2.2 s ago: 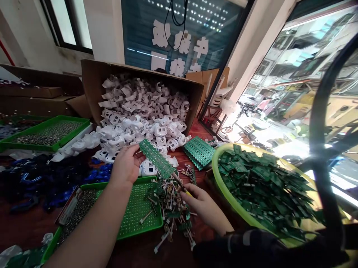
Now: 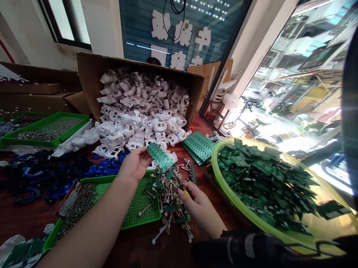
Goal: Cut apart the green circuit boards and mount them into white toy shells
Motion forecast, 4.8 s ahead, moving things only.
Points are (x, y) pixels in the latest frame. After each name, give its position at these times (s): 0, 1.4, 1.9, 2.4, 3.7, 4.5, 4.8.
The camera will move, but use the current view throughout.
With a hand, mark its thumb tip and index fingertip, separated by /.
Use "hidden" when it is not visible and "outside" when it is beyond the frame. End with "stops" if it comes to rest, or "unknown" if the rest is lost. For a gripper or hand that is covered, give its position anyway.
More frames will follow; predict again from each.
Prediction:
yellow-handled cutting pliers: (182, 187) (180, 184) (179, 182) (178, 182) (179, 179) stops
green circuit board strip: (161, 157) (165, 161) (166, 161) (167, 159) (171, 162) stops
left hand: (147, 150)/(147, 148) (155, 151)/(155, 150) (156, 151)/(156, 150) (158, 155)/(159, 153) (166, 156)/(165, 157) (168, 160)/(167, 160) (166, 160)/(166, 159)
right hand: (179, 191)/(178, 193) (178, 189)/(179, 197) (178, 188)/(175, 191) (178, 189)/(176, 196) (178, 187)/(174, 189) (179, 186)/(174, 187) (180, 185)/(176, 183)

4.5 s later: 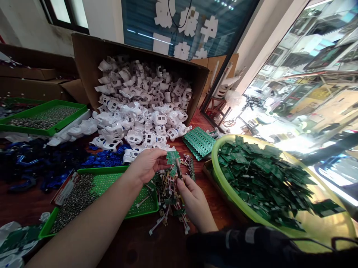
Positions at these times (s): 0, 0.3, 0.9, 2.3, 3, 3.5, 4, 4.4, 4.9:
yellow-handled cutting pliers: (180, 172) (180, 171) (185, 184) (180, 161) (183, 154) (179, 159) (179, 159) (176, 157) (176, 161)
green circuit board strip: (173, 157) (173, 155) (171, 150) (160, 140) (160, 139) (164, 144) (162, 141) (164, 143) (164, 146)
left hand: (168, 153)/(167, 154) (166, 153)/(166, 153) (169, 147)/(166, 149) (154, 140)/(153, 141) (154, 138)/(151, 140) (159, 144)/(158, 144) (158, 141)/(156, 142) (160, 142)/(158, 144) (160, 148)/(161, 146)
right hand: (178, 179)/(173, 180) (179, 179)/(175, 177) (186, 185)/(186, 174) (198, 166)/(188, 163) (184, 165)/(178, 162) (174, 163)/(173, 165) (175, 163)/(173, 157) (172, 161)/(170, 161) (172, 162)/(170, 158)

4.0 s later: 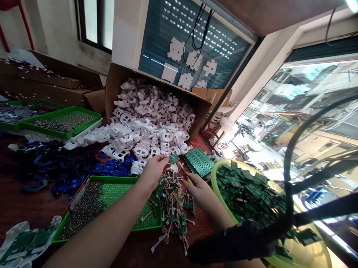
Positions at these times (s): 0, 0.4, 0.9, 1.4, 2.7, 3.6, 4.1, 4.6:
yellow-handled cutting pliers: (186, 176) (185, 175) (183, 178) (187, 182) (212, 253) (211, 241) (212, 238) (219, 246)
green circuit board strip: (173, 159) (175, 161) (174, 164) (172, 169) hidden hidden hidden hidden
green circuit board strip: (191, 203) (191, 203) (191, 203) (191, 203) (191, 203) (194, 200) (195, 199) (205, 177)
left hand: (171, 158)/(168, 159) (172, 159)/(170, 161) (170, 164)/(172, 163) (170, 166)/(169, 169) unknown
right hand: (184, 180)/(181, 174) (182, 178)/(178, 177) (181, 179)/(177, 175) (186, 183)/(186, 175) (209, 247)/(208, 232) (212, 244)/(207, 233) (212, 243)/(208, 233) (217, 245)/(206, 240)

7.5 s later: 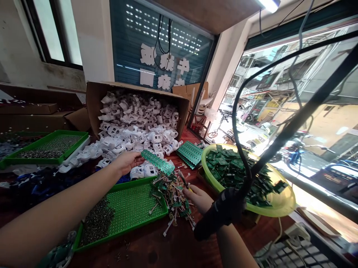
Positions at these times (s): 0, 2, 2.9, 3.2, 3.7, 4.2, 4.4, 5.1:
yellow-handled cutting pliers: (186, 183) (182, 181) (183, 182) (183, 182) (183, 182) (181, 179) (179, 179) (183, 179)
green circuit board strip: (158, 162) hidden (165, 163) (165, 163) (166, 165) (160, 161) (165, 164) (166, 164)
right hand: (182, 189)/(185, 196) (179, 185)/(182, 196) (182, 188)/(183, 193) (182, 188)/(184, 194) (181, 186)/(185, 194) (181, 184)/(183, 191) (178, 184)/(179, 190) (180, 184)/(181, 188)

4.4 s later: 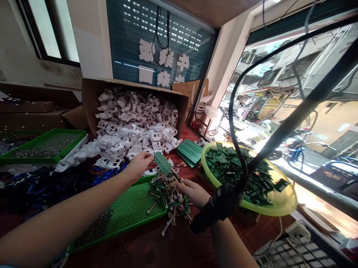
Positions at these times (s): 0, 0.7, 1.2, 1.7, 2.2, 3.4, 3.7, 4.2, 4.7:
left hand: (154, 156)/(153, 157) (157, 157)/(155, 158) (158, 157)/(156, 158) (157, 161)/(157, 161) (156, 157)/(155, 158) (157, 158)/(153, 159) (161, 159)/(158, 160) stops

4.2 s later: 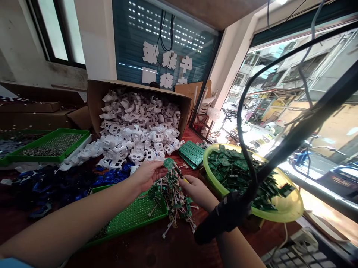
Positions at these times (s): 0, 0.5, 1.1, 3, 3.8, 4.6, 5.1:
yellow-handled cutting pliers: (181, 175) (179, 175) (178, 171) hidden (185, 257) (172, 251) (173, 245)
small green circuit board piece: hidden hidden hidden hidden (154, 201) (154, 223) (156, 227)
left hand: (163, 163)/(163, 163) (164, 162)/(161, 163) (164, 159)/(161, 159) (152, 194)/(149, 194) (150, 199)/(152, 195) (152, 216)/(157, 213) (157, 217)/(162, 219)
right hand: (178, 179)/(181, 187) (178, 178)/(179, 185) (176, 175)/(177, 179) unknown

